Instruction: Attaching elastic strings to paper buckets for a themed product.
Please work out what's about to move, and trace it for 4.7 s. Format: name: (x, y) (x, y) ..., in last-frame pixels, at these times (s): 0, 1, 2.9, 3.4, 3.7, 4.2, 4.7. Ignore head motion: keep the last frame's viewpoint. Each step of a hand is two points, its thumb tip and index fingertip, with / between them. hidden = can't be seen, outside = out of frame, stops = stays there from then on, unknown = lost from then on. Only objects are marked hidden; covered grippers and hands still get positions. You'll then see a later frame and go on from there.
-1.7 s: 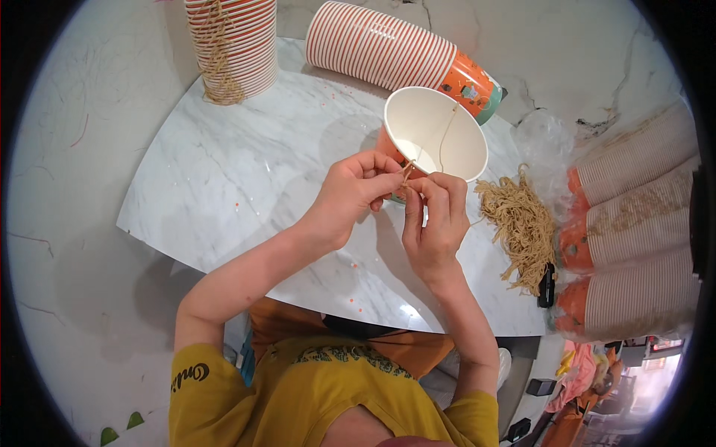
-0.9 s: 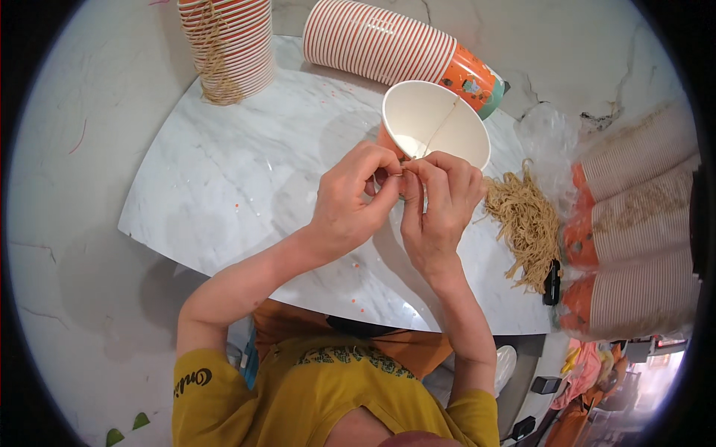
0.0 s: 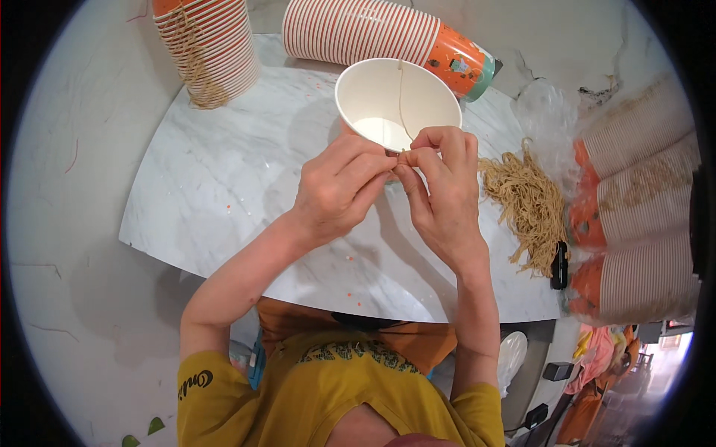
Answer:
tan elastic string: (404, 123) (408, 134) (402, 131) (405, 133) (405, 132) (402, 131) (420, 136)
left hand: (378, 169)/(389, 162) (374, 172)/(372, 174) (382, 167)/(389, 154) (375, 158)/(379, 151) (369, 155)/(375, 147) stops

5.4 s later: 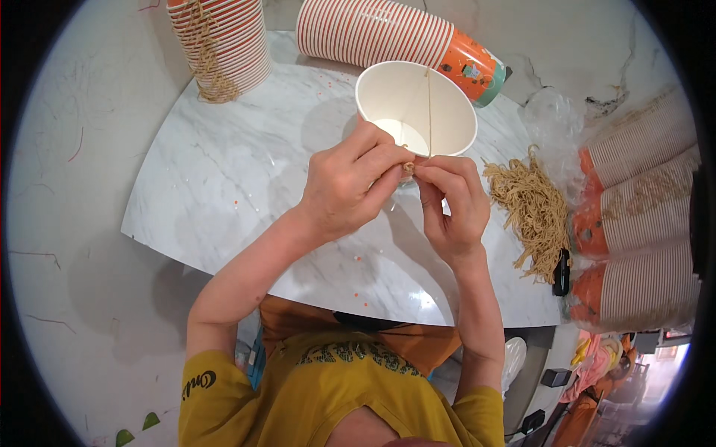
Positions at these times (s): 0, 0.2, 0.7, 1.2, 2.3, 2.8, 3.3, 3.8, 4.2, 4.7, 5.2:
orange printed paper bucket: (415, 115) (417, 115) (415, 117) (415, 120) (420, 128) stops
tan elastic string: (430, 143) (431, 143) (430, 143) (429, 145) (431, 151) (438, 151) (433, 153) (431, 150) (425, 159) (433, 158) (439, 160)
left hand: (389, 165)/(408, 156) (392, 164)/(409, 154) (394, 162)/(406, 155) (389, 160)/(398, 155) (382, 152)/(386, 150) (366, 130)/(367, 134) (394, 159)/(397, 169) (396, 165)/(395, 170) (395, 170)/(392, 177) (374, 139)/(374, 151) (389, 159)/(385, 165)
right hand: (418, 180)/(421, 169) (419, 176)/(423, 167) (424, 171)/(422, 159) (418, 180)/(419, 169) (414, 180)/(412, 175) (424, 178)/(424, 168) (411, 184)/(415, 166) (413, 181)/(422, 158) (413, 198)/(406, 187) (417, 203)/(406, 189) (403, 188)/(405, 168)

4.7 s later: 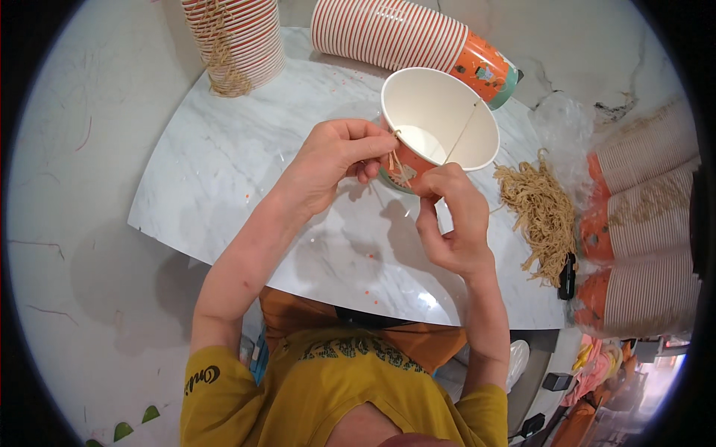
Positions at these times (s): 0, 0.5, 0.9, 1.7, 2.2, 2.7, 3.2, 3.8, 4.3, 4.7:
orange printed paper bucket: (435, 127) (436, 125) (434, 123) (436, 135) (436, 130) (436, 127) (424, 117) (386, 112) (377, 109) (383, 112)
tan elastic string: (447, 158) (453, 160) (455, 161) (454, 180) (448, 176) (447, 169) (438, 162) (448, 156) (429, 172) (385, 196)
left hand: (389, 137)/(389, 149) (404, 157)/(399, 163) (402, 155)/(399, 162) (397, 164)/(399, 170) (394, 159)/(395, 164) (353, 108)/(355, 105) (394, 151)/(396, 135) (344, 141)/(342, 131) (333, 149)/(331, 136) (339, 150)/(342, 137)
right hand: (430, 202)/(421, 188) (416, 187)/(420, 167) (417, 191)/(412, 173) (418, 218)/(402, 202) (413, 220)/(407, 210) (405, 202)/(398, 183) (404, 200)/(403, 189) (419, 184)/(425, 179) (435, 179)/(442, 171) (403, 206)/(400, 194)

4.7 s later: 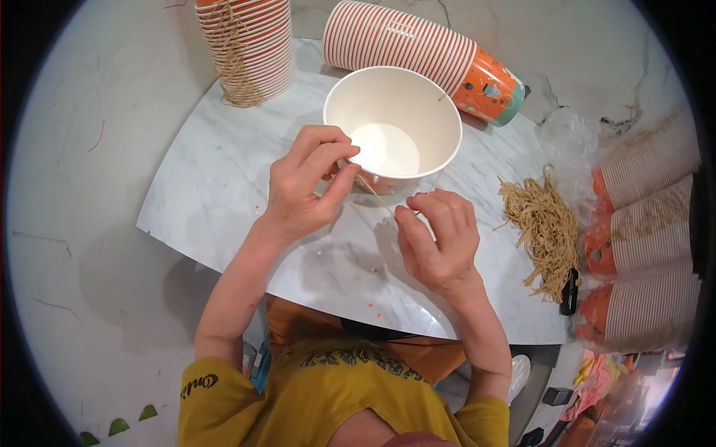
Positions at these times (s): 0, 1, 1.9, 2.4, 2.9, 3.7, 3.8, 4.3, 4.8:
orange printed paper bucket: (392, 130) (397, 138) (423, 161) (395, 132) (377, 89) (415, 97) (412, 95) (406, 99) (402, 105)
tan elastic string: (392, 211) (406, 195) (402, 188) (363, 179) (323, 152) (356, 184) (354, 182) (365, 192) (337, 180)
left hand: (349, 165)/(351, 153) (375, 197)/(387, 173) (360, 173)/(362, 166) (332, 147)/(338, 133) (302, 138)/(310, 117) (325, 138)/(352, 136) (324, 136)/(351, 136) (339, 143)/(345, 140) (333, 150)/(341, 149)
right hand: (409, 222)/(406, 210) (401, 229)/(388, 213) (385, 235)/(372, 222) (372, 245)/(369, 236) (397, 227)/(388, 208) (462, 180)/(446, 172) (460, 179)/(446, 170) (456, 175)/(443, 171) (435, 177)/(415, 192)

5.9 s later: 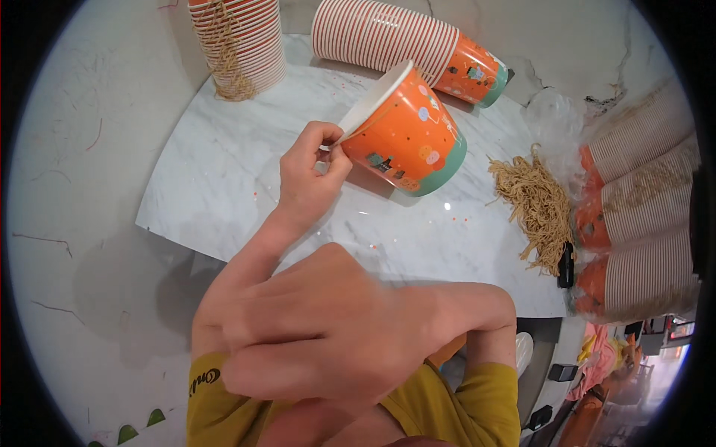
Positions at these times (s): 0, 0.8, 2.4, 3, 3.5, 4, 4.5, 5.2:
orange printed paper bucket: (403, 131) (386, 119) (383, 118) (363, 98) (379, 8) outside outside outside
tan elastic string: hidden (377, 173) (378, 175) (358, 138) (313, 3) outside outside outside
left hand: (339, 149)/(340, 140) (343, 165)/(358, 151) (345, 165)/(359, 151) (322, 142)/(326, 130) (290, 9)/(296, 6) outside outside outside
right hand: outside/(285, 369) outside/(313, 383) outside/(271, 364) (348, 226)/(354, 225) (283, 190)/(296, 187) stops

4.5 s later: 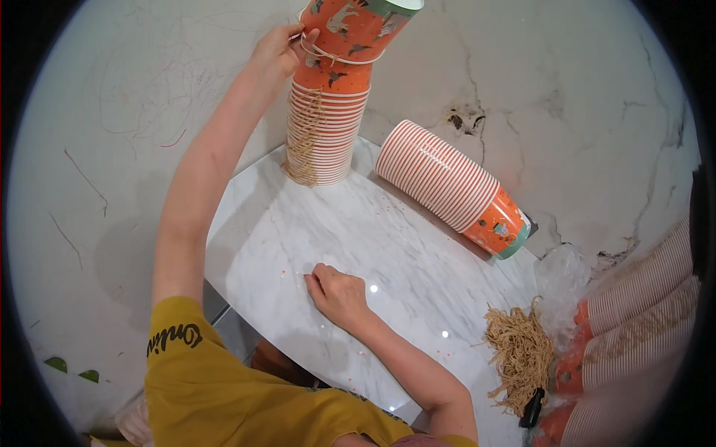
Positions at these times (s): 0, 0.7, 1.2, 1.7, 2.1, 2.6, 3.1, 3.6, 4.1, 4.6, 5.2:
orange printed paper bucket: (352, 23) (343, 26) (341, 38) (339, 47) (337, 51) (337, 53) (335, 58) stops
tan elastic string: (315, 53) (316, 47) (311, 66) (310, 78) stops
left hand: (300, 24)/(304, 24) (293, 30)/(295, 32) (292, 49)/(294, 52) (291, 62)/(293, 63) (293, 67)/(294, 69) (296, 68)/(296, 71) (291, 74)/(290, 78) (282, 89)/(284, 85) (279, 86)/(276, 86) (283, 87)/(282, 90) (387, 240)/(385, 235)

